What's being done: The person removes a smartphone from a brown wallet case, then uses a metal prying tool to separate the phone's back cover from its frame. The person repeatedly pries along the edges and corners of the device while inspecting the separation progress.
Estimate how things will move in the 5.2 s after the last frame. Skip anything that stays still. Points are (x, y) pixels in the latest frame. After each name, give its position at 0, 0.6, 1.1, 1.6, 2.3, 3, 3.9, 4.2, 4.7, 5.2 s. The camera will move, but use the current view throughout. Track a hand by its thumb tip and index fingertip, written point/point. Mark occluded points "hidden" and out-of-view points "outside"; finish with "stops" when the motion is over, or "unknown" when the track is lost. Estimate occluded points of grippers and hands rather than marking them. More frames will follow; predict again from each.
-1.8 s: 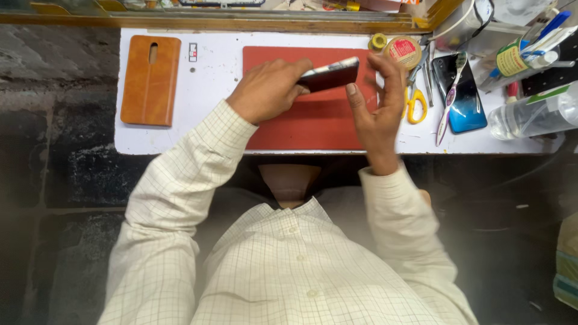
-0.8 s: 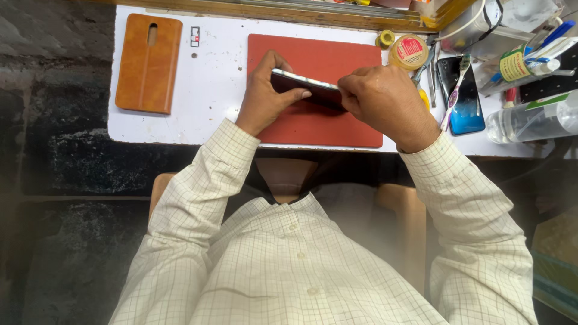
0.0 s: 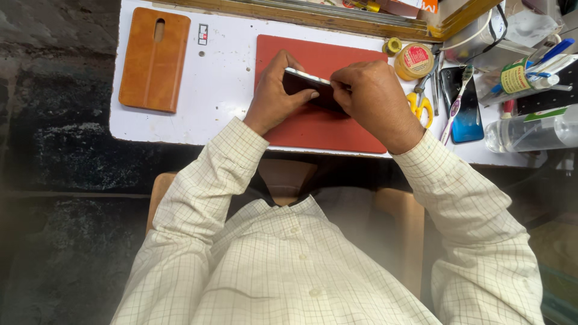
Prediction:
smartphone with blue-and-white patterned back cover: (323, 92) (323, 90) (296, 79) (308, 70) (348, 53) (362, 58) (335, 46) stops
left hand: (317, 94)/(298, 73) (312, 90)/(298, 72) (315, 88)/(296, 68) (316, 77)/(302, 60) (370, 60)/(364, 19) (384, 78)/(384, 37) (351, 45)/outside (350, 45)/outside (352, 70)/outside (351, 66)/outside
right hand: (336, 86)/(335, 83) (333, 83)/(331, 81) (303, 71)/(308, 74) (313, 64)/(315, 60) (370, 54)/(370, 50) (386, 46)/(383, 50) (352, 75)/(349, 50) (352, 78)/(346, 52) (351, 78)/(346, 63) (341, 77)/(345, 53)

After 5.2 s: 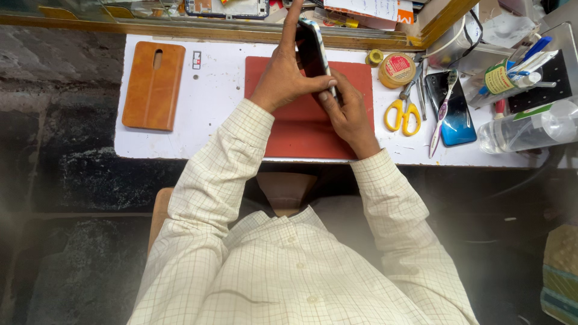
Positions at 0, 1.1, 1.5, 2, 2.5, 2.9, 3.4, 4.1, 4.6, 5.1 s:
smartphone with blue-and-white patterned back cover: (314, 61) (295, 79) (308, 96) (296, 96) (298, 97) (299, 97) (298, 100) (295, 98) (300, 97) (301, 100)
small thin prying blade: hidden hidden hidden hidden hidden (413, 156) (392, 133) (331, 94) stops
left hand: (334, 81)/outside (271, 88)/(274, 71) (279, 97)/(288, 85) (269, 100)/(272, 90) (271, 100)/(272, 89) (268, 91)/(272, 87) (259, 96)/(270, 92) (256, 93)/(263, 91) (254, 91)/(266, 87) (257, 92)/(258, 94)
right hand: (326, 91)/(328, 69) (336, 115)/(335, 103) (407, 140)/(411, 132) (430, 125)/(428, 111) (431, 131)/(422, 116) (395, 170)/(407, 159) (390, 139)/(399, 137) (331, 95)/(332, 86) stops

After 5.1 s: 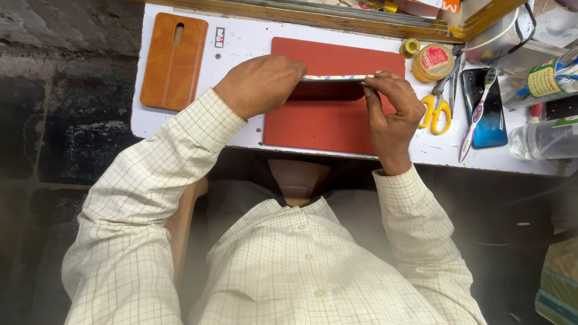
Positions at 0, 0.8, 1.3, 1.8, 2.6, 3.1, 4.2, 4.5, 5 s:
smartphone with blue-and-white patterned back cover: (332, 87) (320, 87) (314, 86) (316, 85) (323, 84) (325, 84) stops
small thin prying blade: (364, 84) hidden hidden (316, 81) (333, 78) (333, 77) hidden hidden hidden
left hand: (284, 75)/(285, 77) (287, 76)/(287, 76) (287, 76)/(288, 75) (288, 77)/(289, 77) (286, 74)/(290, 71) (302, 72)/(300, 73) (308, 71)/(303, 73) (307, 71)/(306, 71) (309, 70)/(308, 70)
right hand: (365, 87)/(367, 79) (332, 81)/(330, 75) (323, 81)/(321, 74) (326, 82)/(323, 77) (339, 80)/(338, 73) (338, 85)/(337, 76) (340, 82)/(336, 73) (342, 80)/(341, 74) (348, 87)/(342, 76)

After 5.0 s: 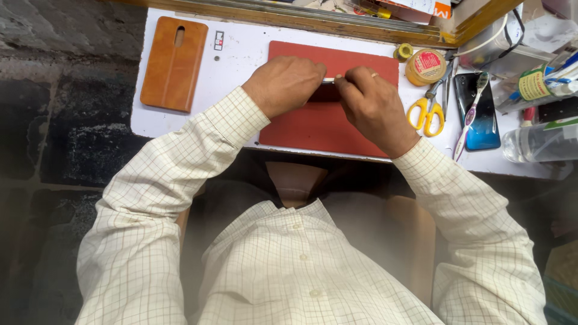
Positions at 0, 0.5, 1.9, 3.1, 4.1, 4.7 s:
smartphone with blue-and-white patterned back cover: (327, 89) (335, 89) (319, 111) (319, 113) (323, 113) (318, 116)
left hand: (309, 76)/(308, 76) (314, 80)/(314, 79) (308, 126)/(313, 112) (282, 101)/(287, 92) (284, 118)/(294, 98) (286, 142)/(285, 84)
right hand: (346, 92)/(340, 82) (356, 85)/(351, 78) (339, 135)/(330, 109) (351, 106)/(349, 94) (351, 131)/(346, 114) (430, 100)/(441, 88)

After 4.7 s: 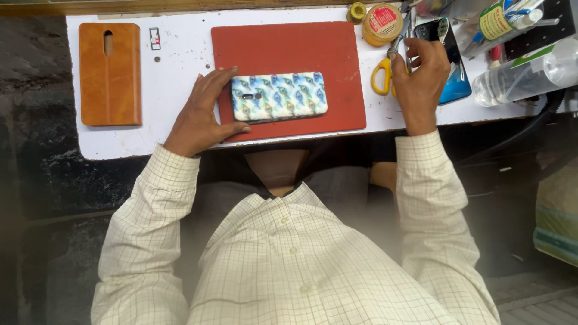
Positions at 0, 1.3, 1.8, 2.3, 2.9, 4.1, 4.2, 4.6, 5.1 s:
smartphone with blue-and-white patterned back cover: (279, 97) (280, 96) (279, 93) (280, 93) (290, 90) (291, 85) stops
gray precision screwdriver: (396, 48) (408, 66) (367, 82) (356, 105) (327, 119) (284, 98) (283, 98) (268, 102) (262, 95)
left hand: (251, 132)/(236, 70) (254, 127)/(238, 80) (251, 112)/(237, 77) (253, 129)/(228, 63) (260, 122)/(253, 78) (261, 111)/(250, 75) stops
right hand: (396, 56)/(406, 41) (429, 60)/(431, 51) (370, 73)/(382, 45) (366, 98)/(384, 75) (326, 122)/(355, 89) (288, 105)/(306, 80) (287, 105)/(304, 79) (266, 109)/(282, 87) (259, 102)/(267, 69)

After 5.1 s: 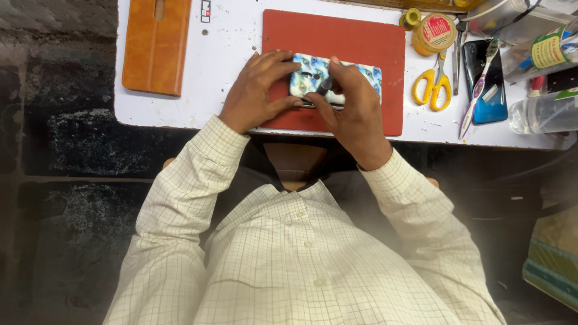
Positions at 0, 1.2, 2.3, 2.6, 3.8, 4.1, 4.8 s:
gray precision screwdriver: (325, 86) (329, 89) (325, 91) (324, 90) (336, 96) (358, 85) (402, 84)
left hand: (299, 104)/(297, 65) (300, 108)/(297, 68) (300, 107)/(296, 68) (300, 108)/(297, 68) (290, 92)/(294, 69) (310, 109)/(305, 90) (247, 67)/(239, 67)
right hand: (309, 93)/(330, 61) (316, 97)/(337, 73) (319, 101)/(332, 79) (317, 97)/(329, 77) (334, 104)/(356, 83) (352, 93)/(392, 71) (393, 90)/(440, 78)

